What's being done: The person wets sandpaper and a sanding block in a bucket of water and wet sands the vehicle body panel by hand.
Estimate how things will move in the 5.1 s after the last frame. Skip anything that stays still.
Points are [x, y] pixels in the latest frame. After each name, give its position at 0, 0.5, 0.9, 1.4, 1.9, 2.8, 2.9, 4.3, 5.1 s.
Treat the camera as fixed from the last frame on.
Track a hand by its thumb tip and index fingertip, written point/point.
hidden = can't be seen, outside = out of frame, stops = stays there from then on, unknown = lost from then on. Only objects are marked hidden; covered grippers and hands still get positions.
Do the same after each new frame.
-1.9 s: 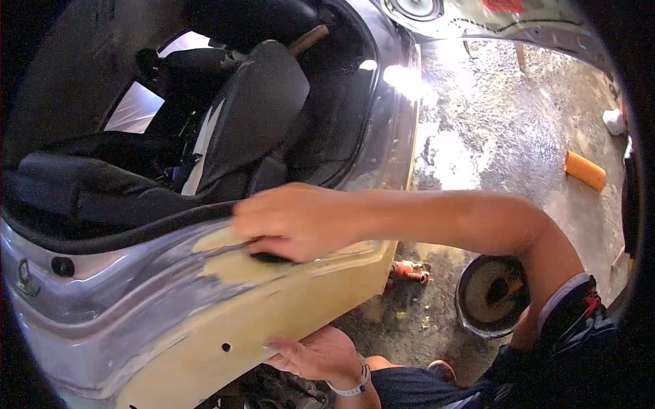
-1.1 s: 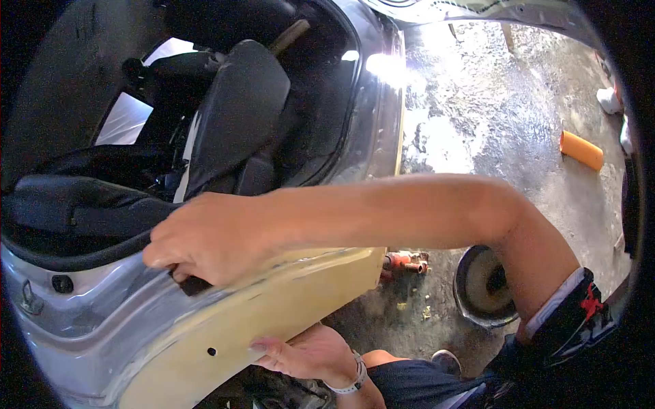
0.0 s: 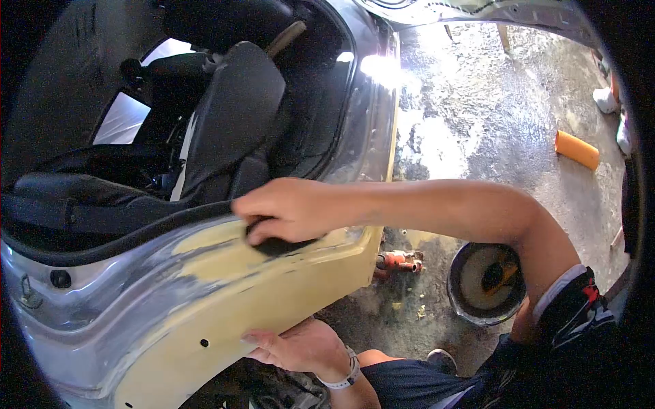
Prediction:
black sandpaper piece: [276, 243] [269, 248] [300, 239] [384, 195] [406, 232] hidden hidden hidden [228, 248]
left hand: [237, 335]/[221, 315] [234, 336]/[219, 319] [237, 336]/[215, 317] [240, 335]/[218, 316] [242, 337]/[212, 318] [313, 278]/[278, 302] [309, 280]/[278, 304] [454, 260]/[422, 277] [275, 196]/[278, 186]
right hand: [253, 245]/[258, 223] [243, 247]/[243, 229] [267, 240]/[261, 224] [377, 187]/[376, 179] [408, 254]/[407, 239] [485, 300]/[477, 294] [489, 298]/[483, 293] [477, 299]/[471, 263] [211, 306]/[222, 258]

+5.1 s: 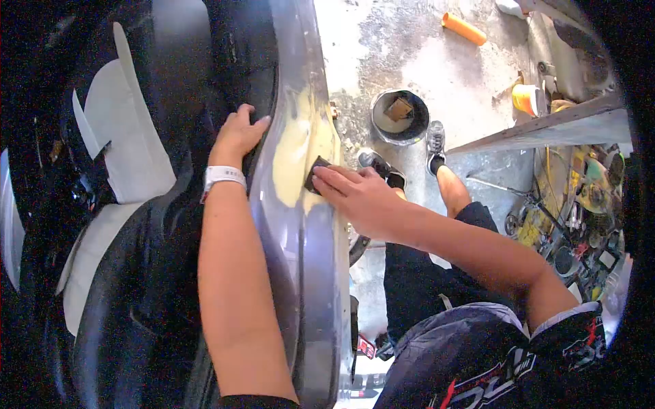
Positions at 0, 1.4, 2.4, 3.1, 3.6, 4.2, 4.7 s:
yellow sanding block with black handle: [399, 109] [399, 109] [399, 109] [405, 133] [337, 237] [310, 261] [314, 239]
left hand: [267, 120]/[248, 108] [273, 118]/[254, 100] [274, 115]/[260, 100] [269, 117]/[252, 99] stops
right hand: [340, 209]/[320, 184] [385, 180]/[372, 155] [401, 126]/[402, 127] [405, 130]/[404, 121] [337, 265]/[339, 212] [309, 292]/[316, 242] [296, 248]/[313, 214]

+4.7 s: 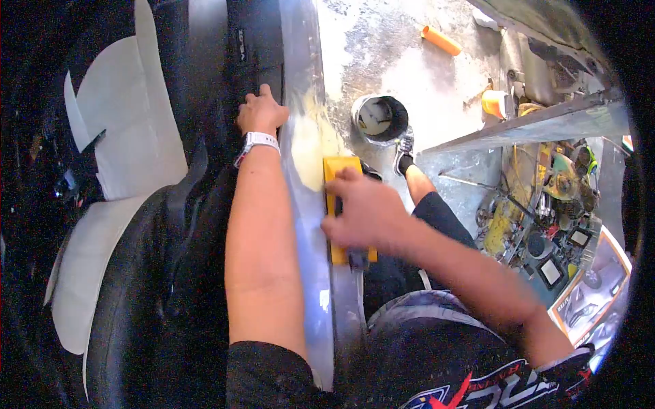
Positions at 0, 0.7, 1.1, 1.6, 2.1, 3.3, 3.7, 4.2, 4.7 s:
yellow sanding block with black handle: [349, 211] [341, 239] [337, 210] [354, 158] [333, 164] [315, 195] [347, 130] [366, 105] [374, 102]
left hand: [278, 107]/[261, 90] [279, 109]/[260, 91] [277, 108]/[260, 90] [282, 105]/[257, 89] [276, 105]/[260, 88] [276, 106]/[259, 90] [285, 105]/[259, 92] [284, 105]/[262, 88] [288, 77]/[276, 45]
right hand: [330, 222]/[339, 193] [338, 281]/[339, 230] [341, 261]/[338, 213] [335, 203]/[335, 173] [333, 192]/[342, 177] [332, 238]/[334, 198] [328, 144]/[336, 140] [327, 136]/[336, 139] [335, 159]/[337, 147]

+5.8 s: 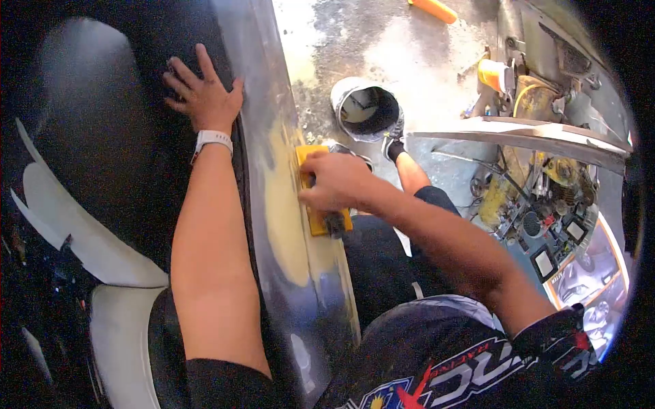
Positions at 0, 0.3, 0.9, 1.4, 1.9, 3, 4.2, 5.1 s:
yellow sanding block with black handle: [323, 191] [333, 278] [318, 206] [323, 205] [321, 196] [328, 221] [328, 241] [321, 210]
left hand: [238, 75]/[201, 44] [241, 74]/[202, 44] [254, 139]/[216, 90] [254, 138]/[215, 90] unknown
right hand: [308, 198]/[309, 172] [320, 314]/[319, 264] [312, 232]/[306, 199] [309, 233]/[307, 205] [305, 224]/[305, 193] [322, 248]/[314, 219] [315, 275]/[315, 241] [303, 240]/[302, 206]

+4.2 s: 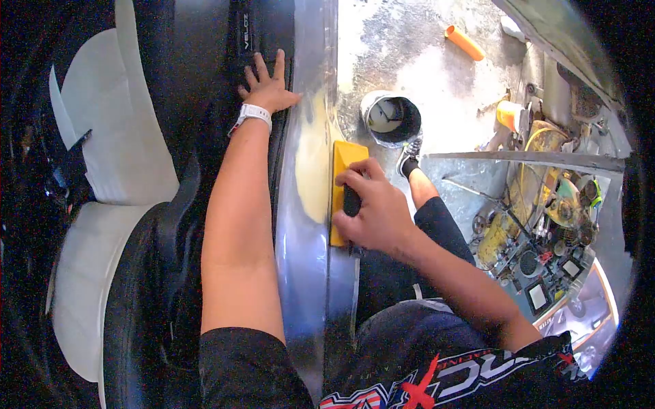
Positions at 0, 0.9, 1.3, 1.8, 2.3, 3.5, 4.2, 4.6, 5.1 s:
yellow sanding block with black handle: [350, 194] [347, 170] [347, 176] [351, 206] [350, 205] [409, 117] [387, 123] stops
right hand: [337, 212]/[343, 180] [331, 178]/[336, 151] [334, 186]/[339, 159] [346, 230]/[345, 197] [342, 228]/[343, 191] [409, 136]/[406, 130] [387, 138]/[387, 138] [368, 118]/[370, 112] [377, 113]/[377, 116]

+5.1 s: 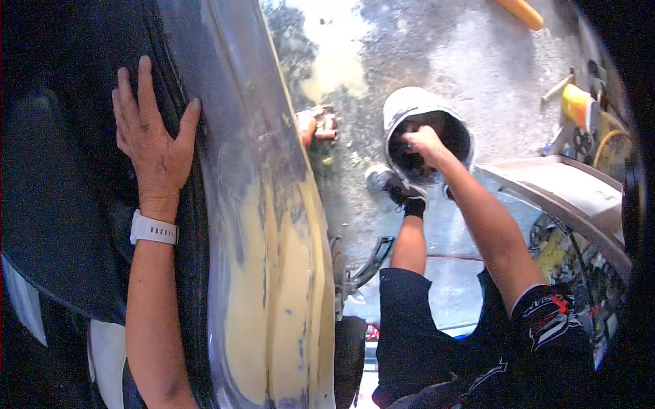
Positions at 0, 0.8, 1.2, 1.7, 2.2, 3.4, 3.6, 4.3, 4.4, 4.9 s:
black sandpaper piece: [408, 143] [281, 256] [288, 346] [287, 381] [288, 389] hidden hidden hidden [314, 377] [281, 358]
left hand: [191, 100]/[146, 60] [192, 103]/[137, 64] [192, 102]/[138, 65] [193, 103]/[135, 68] [189, 102]/[133, 66] [185, 109]/[128, 69] [180, 114]/[124, 73] unknown
right hand: [399, 136]/[400, 139] [333, 292]/[279, 269] [296, 387]/[272, 367] outside/[273, 396] outside/[274, 401] [334, 368]/[278, 331] [326, 403]/[271, 380] [336, 405]/[295, 391] [337, 402]/[304, 389] [307, 395]/[277, 377]

